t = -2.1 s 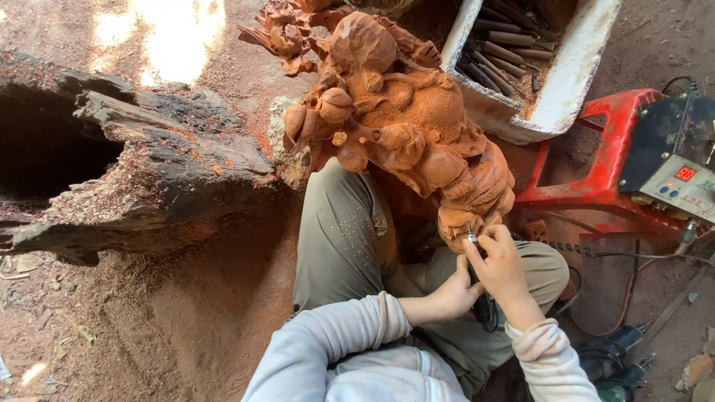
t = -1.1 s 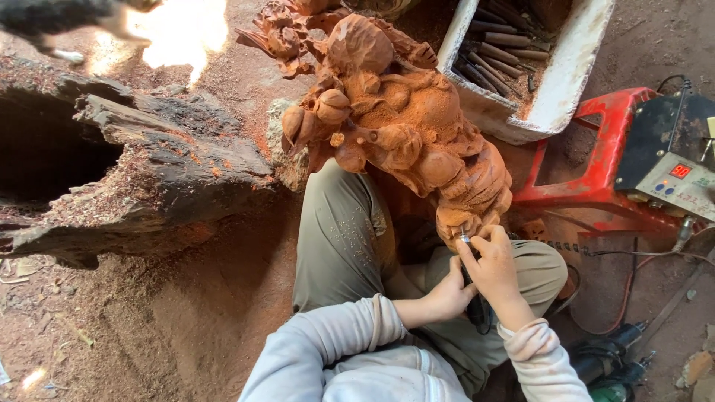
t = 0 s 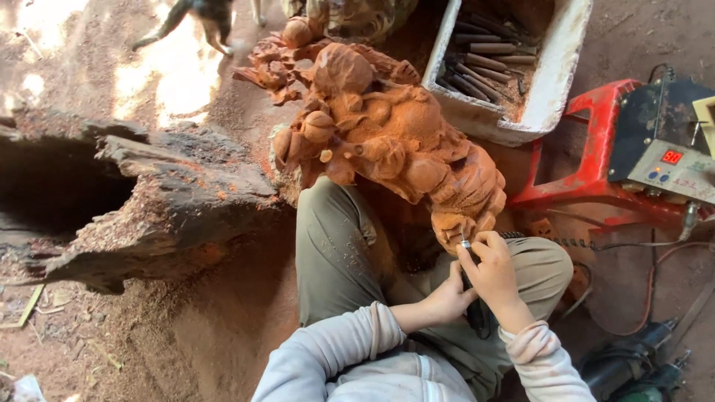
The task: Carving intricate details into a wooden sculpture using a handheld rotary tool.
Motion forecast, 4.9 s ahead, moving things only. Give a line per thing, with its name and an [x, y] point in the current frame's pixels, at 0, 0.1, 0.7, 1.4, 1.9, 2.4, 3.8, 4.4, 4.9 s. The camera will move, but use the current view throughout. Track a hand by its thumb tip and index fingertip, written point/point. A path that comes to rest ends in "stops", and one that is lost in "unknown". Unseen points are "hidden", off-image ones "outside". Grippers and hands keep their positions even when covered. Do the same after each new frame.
black handheld rotary carving tool: [473, 287] [473, 285] [482, 283] [483, 283] [483, 281] [483, 277] [488, 282] stops
left hand: [479, 284]/[468, 269] [478, 280]/[468, 265] [490, 279]/[476, 264] [491, 279]/[464, 254] [494, 276]/[469, 253] [489, 274]/[464, 253] [501, 277]/[477, 256] stops
right hand: [455, 247]/[470, 260] [457, 244]/[472, 258] [461, 241]/[477, 255] [462, 240]/[477, 255] [460, 240]/[476, 255] [460, 238]/[475, 253] [467, 242]/[473, 248] [467, 239]/[484, 254] [464, 240]/[479, 253]

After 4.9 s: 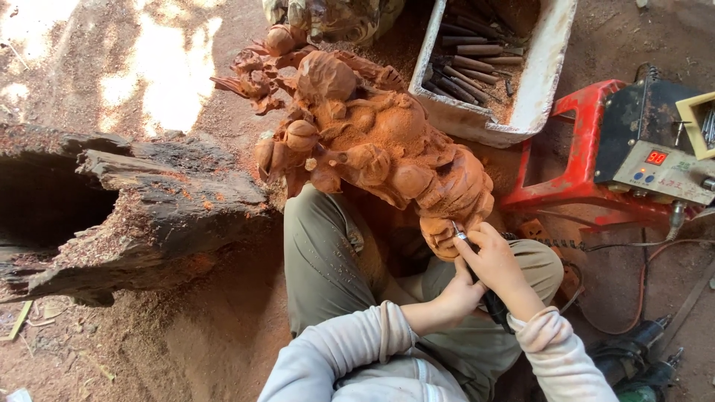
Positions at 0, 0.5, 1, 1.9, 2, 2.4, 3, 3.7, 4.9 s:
black handheld rotary carving tool: [481, 281] [482, 282] [483, 283] [485, 283] [487, 283] [487, 280] [491, 275] [485, 289] [473, 303]
left hand: [491, 274]/[467, 255] [492, 277]/[475, 258] [495, 277]/[477, 261] [496, 282]/[479, 263] [496, 281]/[480, 261] [496, 277]/[480, 260] [502, 269]/[487, 256] [496, 289]/[481, 271] [478, 302]/[465, 282]
right hand: [455, 242]/[470, 254] [458, 244]/[464, 246] [459, 246]/[467, 247] [461, 248]/[469, 250] [462, 247]/[470, 249] [461, 244]/[467, 245] [461, 238]/[469, 243] [459, 256]/[470, 259] [452, 265]/[461, 266]

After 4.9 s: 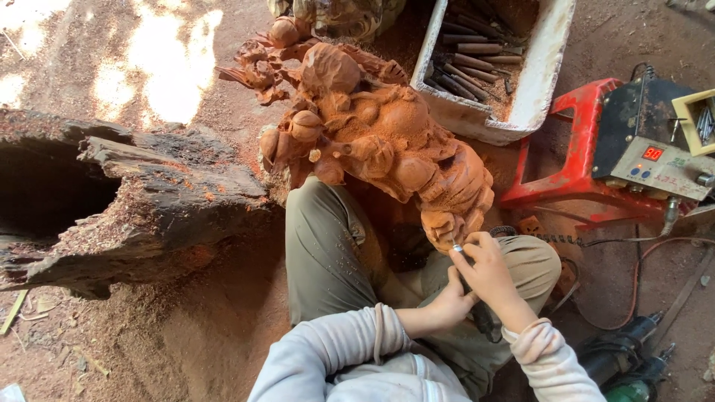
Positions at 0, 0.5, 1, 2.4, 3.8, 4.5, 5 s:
black handheld rotary carving tool: [474, 294] [471, 294] [465, 295] [451, 291] [444, 290] [457, 290] [479, 285]
left hand: [479, 293]/[465, 273] [478, 293]/[463, 273] [474, 295]/[460, 276] [459, 289]/[451, 275] [456, 294]/[445, 280] [464, 293]/[456, 274] [490, 286]/[476, 267]
right hand: [453, 255]/[462, 257] [454, 257]/[463, 260] [449, 256]/[458, 257] [439, 251]/[456, 262] [437, 250]/[449, 261] [452, 249]/[462, 261] [469, 247]/[476, 256]

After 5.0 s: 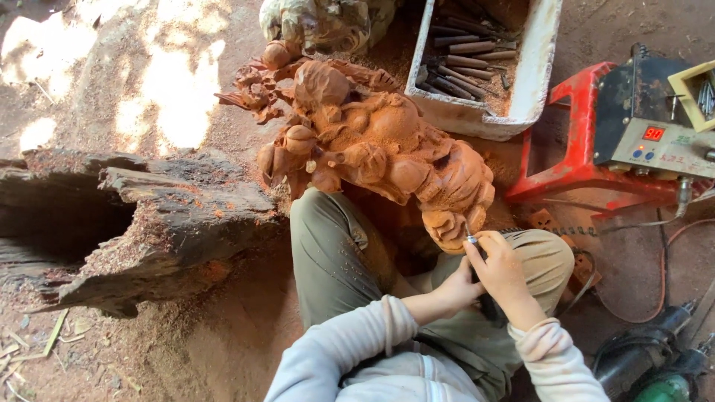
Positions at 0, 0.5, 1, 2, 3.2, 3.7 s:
left hand: [492, 284]/[478, 265] [507, 278]/[487, 249] [503, 278]/[488, 252] [503, 278]/[487, 254] [503, 278]/[496, 255] [498, 283]/[490, 260]

